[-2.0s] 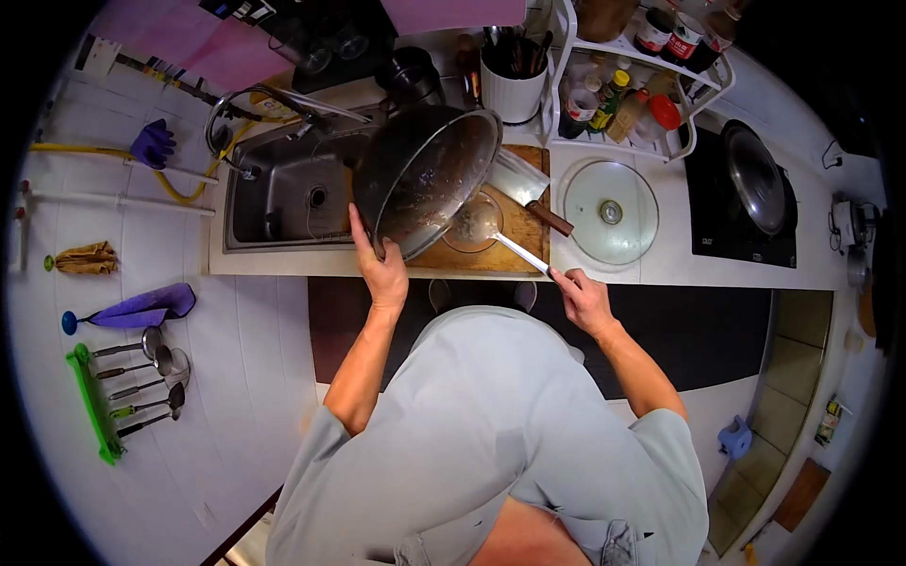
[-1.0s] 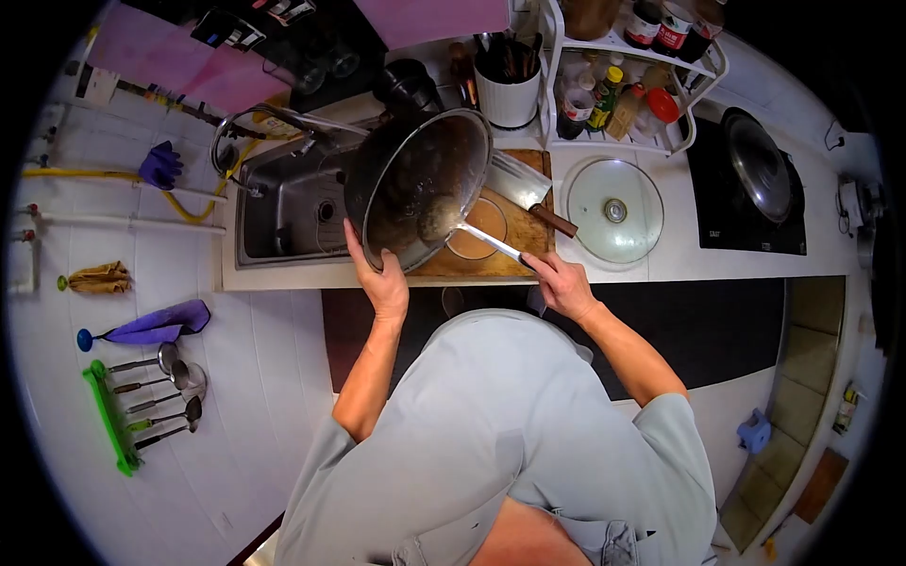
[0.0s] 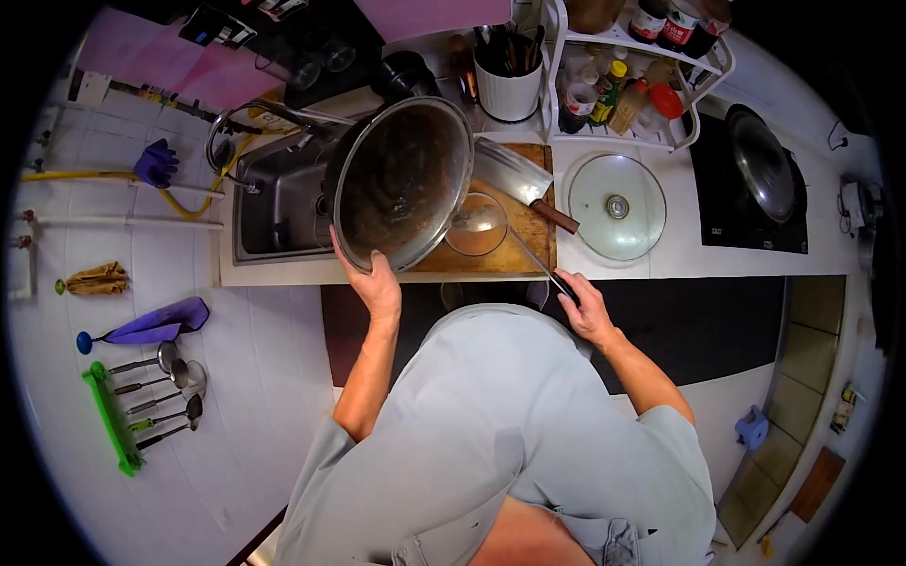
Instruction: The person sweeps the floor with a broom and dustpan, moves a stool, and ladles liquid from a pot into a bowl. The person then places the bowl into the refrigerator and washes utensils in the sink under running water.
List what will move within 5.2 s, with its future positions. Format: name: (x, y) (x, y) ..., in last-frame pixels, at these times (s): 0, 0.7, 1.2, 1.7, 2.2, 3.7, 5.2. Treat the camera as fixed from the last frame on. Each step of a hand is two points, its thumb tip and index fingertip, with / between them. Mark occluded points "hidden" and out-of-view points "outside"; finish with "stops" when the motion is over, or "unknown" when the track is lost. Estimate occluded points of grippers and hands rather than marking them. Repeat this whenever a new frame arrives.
large metal pot: (401, 187) (390, 187) (382, 195) (384, 194) (363, 225) (236, 242) (301, 203)
metal ladle with black handle: (515, 238) (517, 245) (514, 223) (523, 226) (491, 205) (296, 211) (296, 211)
right hand: (563, 296)/(558, 272) (563, 302)/(560, 277) (551, 293)/(547, 268) (568, 294)/(561, 269) (546, 274)/(529, 250) (277, 250)/(281, 249) (293, 329)/(306, 325)

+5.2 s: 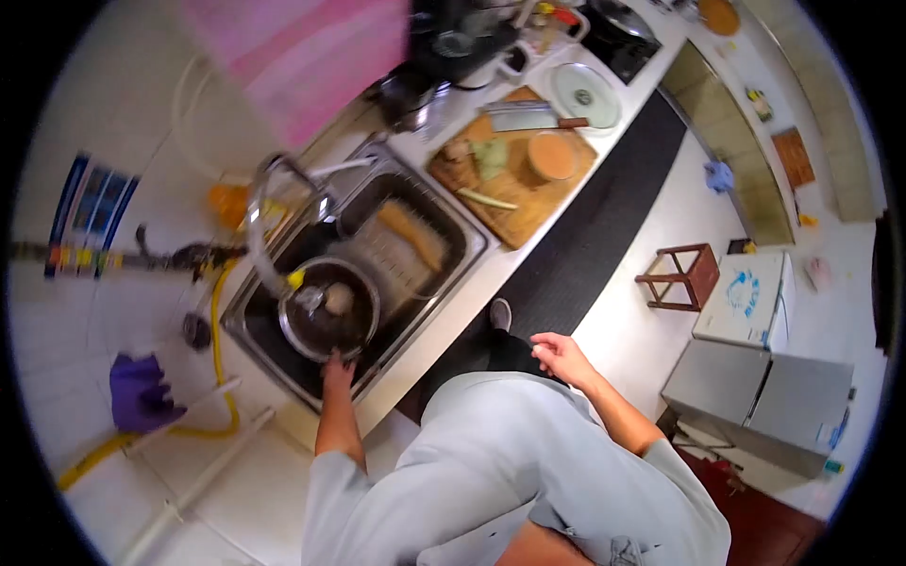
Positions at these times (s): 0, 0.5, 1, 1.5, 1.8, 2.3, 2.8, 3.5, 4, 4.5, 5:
bowl of orange soup: (551, 157) (551, 157) (549, 157) (570, 164) (615, 173) (705, 209) (760, 250) (783, 282) (797, 304) (802, 309) (809, 306)
left hand: (333, 346)/(339, 347) (436, 323)/(428, 316) (522, 281)/(515, 273) (543, 208)/(534, 204) (620, 172)/(600, 168) (714, 208)/(699, 199) (765, 243)/(755, 238) (790, 272)/(782, 273) (803, 296)/(795, 297) (807, 302)/(800, 303) (814, 298)/(808, 300)
right hand: (537, 351)/(533, 342) (587, 196)/(580, 191) (576, 151)/(564, 146) (595, 160)/(582, 154) (638, 176)/(626, 169) (724, 223)/(715, 214) (777, 277)/(762, 262) (723, 362)/(708, 354) (705, 403)/(700, 402) (761, 377)/(758, 376) (796, 349)/(798, 351)

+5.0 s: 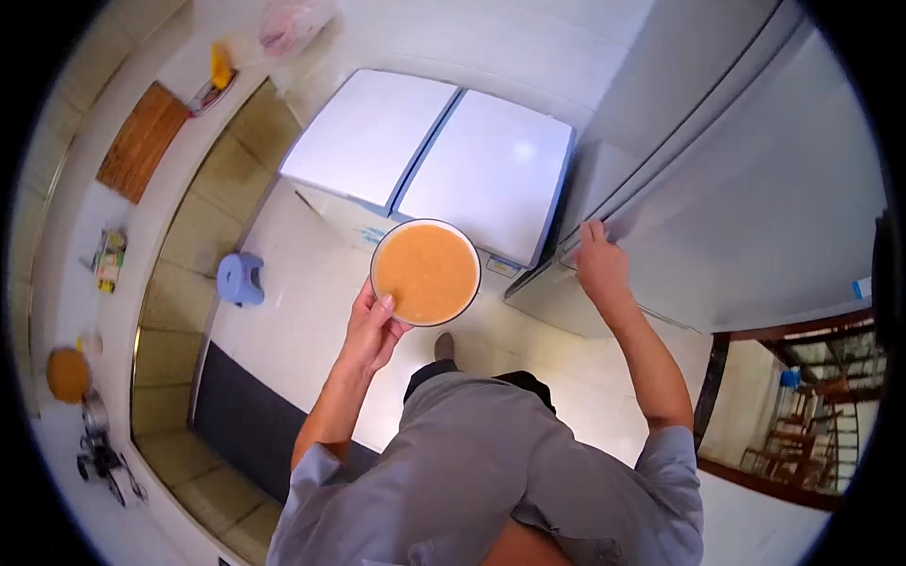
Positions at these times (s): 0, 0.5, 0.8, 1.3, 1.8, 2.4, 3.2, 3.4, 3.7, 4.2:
bowl of orange soup: (425, 272) (467, 200) (513, 206) (629, 243) (691, 248) (706, 225) (715, 208) (714, 206) stops
gray refrigerator door: (743, 212) (763, 234) (758, 353) (769, 437) (747, 419) (743, 419) (735, 426) (734, 427) (732, 427) (735, 419)
left hand: (389, 293)/(397, 268) (428, 199)/(442, 196) (480, 201)/(492, 194) (606, 226)/(611, 223) (685, 243)/(677, 242) (697, 222)/(696, 222) (707, 204)/(705, 207) (707, 202)/(705, 206) stops
right hand: (581, 254)/(588, 233) (579, 264)/(581, 260) (543, 386)/(553, 386) (607, 461)/(608, 458) (639, 468)/(638, 468) stops

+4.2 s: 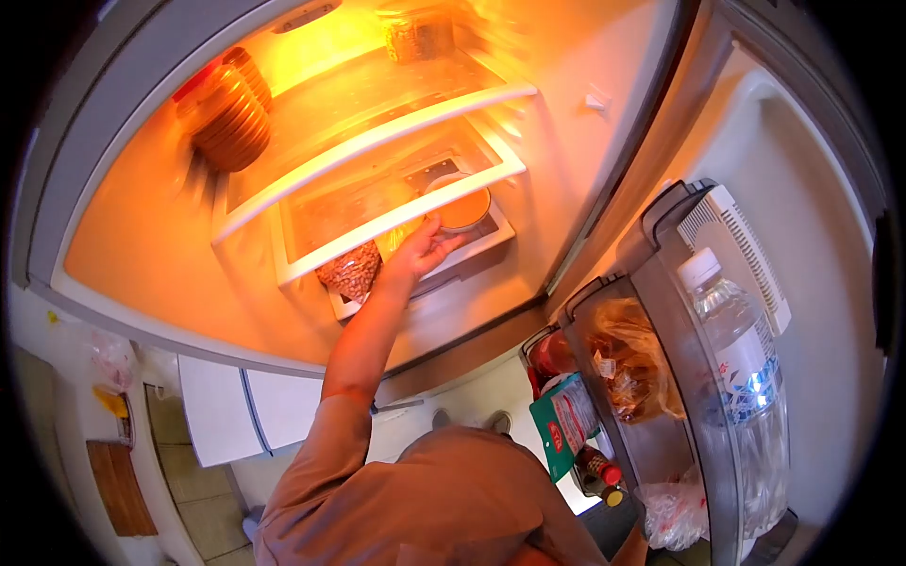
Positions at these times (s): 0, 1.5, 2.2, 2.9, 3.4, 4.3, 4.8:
gray refrigerator door: (715, 354) (635, 389) (482, 260) (449, 149) (449, 149) hidden hidden
left hand: (435, 214)/(449, 212) (319, 459)/(309, 466) (321, 457)/(310, 467) (335, 461)/(325, 470) (415, 475)/(409, 480) (613, 438)/(612, 435) (728, 446)/(726, 445)
right hand: (639, 479)/(640, 478) (404, 487)/(419, 486) (387, 472)/(404, 469) (447, 559)/(453, 557) (452, 544)/(457, 544) outside (629, 560)/(627, 557)

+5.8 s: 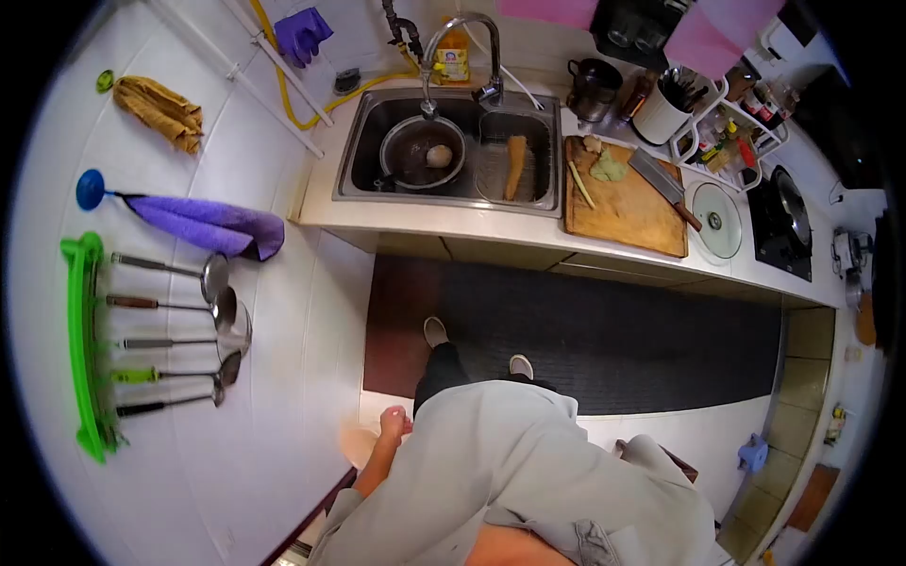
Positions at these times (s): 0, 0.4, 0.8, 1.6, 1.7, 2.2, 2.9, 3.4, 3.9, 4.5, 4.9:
dark steel wool scrubber: hidden (375, 180) hidden hidden hidden hidden hidden (409, 156) (446, 163) (421, 152) (424, 160)
left hand: (402, 408)/(404, 411) (331, 308)/(334, 310) (351, 261)/(355, 263) (374, 167)/(383, 175) (381, 171)/(392, 176) (387, 192)/(389, 197) (381, 187)/(382, 187) (400, 148)/(399, 144) (400, 180)/(396, 172) (401, 152)/(402, 154) (397, 162)/(405, 162)
right hand: (612, 433)/(611, 433) (542, 397)/(542, 398) (488, 237)/(490, 246) (479, 108)/(492, 100) (483, 108)/(496, 97) (477, 111)/(496, 99) (480, 106)/(490, 87) (440, 134)/(445, 130) (433, 149)/(440, 150) (419, 146)/(420, 139) (421, 153)/(422, 148)

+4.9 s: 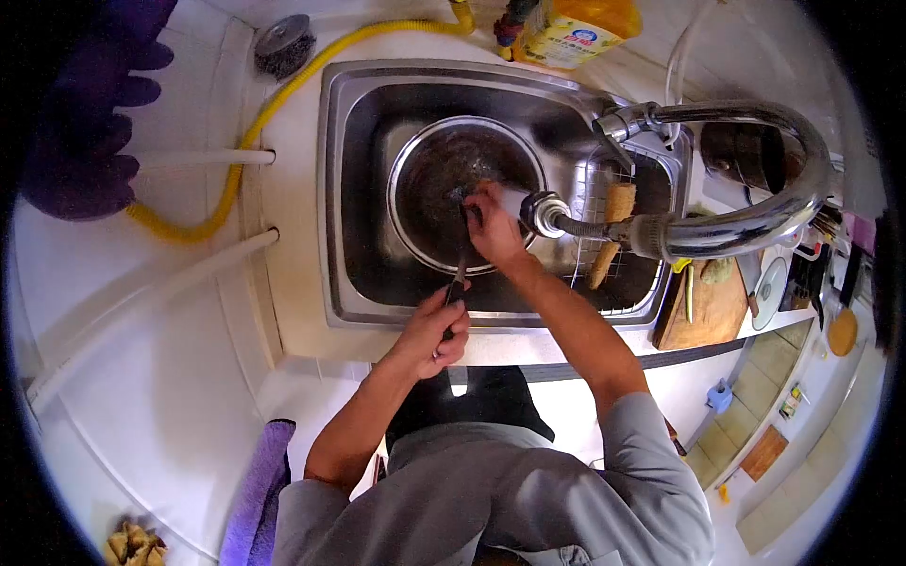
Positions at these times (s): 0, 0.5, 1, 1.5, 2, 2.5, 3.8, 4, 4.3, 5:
metal ladle with black handle: (464, 248) (449, 255) (453, 266) (452, 238) (473, 216) (486, 240) (445, 267) (453, 275) stops
dark steel wool scrubber: (469, 207) (469, 200) (477, 216) (475, 209) (473, 239) (497, 198) (478, 200) (494, 205) (510, 220) hidden
left hand: (461, 304)/(469, 289) (461, 315)/(470, 296) (460, 308)/(469, 291) (448, 269)/(458, 268) (459, 264)/(452, 244) (460, 287)/(453, 251) (430, 327)/(424, 289) (429, 336)/(423, 300) (428, 332)/(420, 297) (432, 335)/(428, 295)
right hand: (471, 211)/(473, 202) (480, 199)/(479, 189) (477, 223)/(479, 211) (473, 210)/(475, 191) (467, 236)/(466, 226) (486, 219)/(480, 205) (470, 195)/(468, 184) (485, 186)/(480, 186) (498, 190)/(493, 181) (504, 182)/(495, 186)

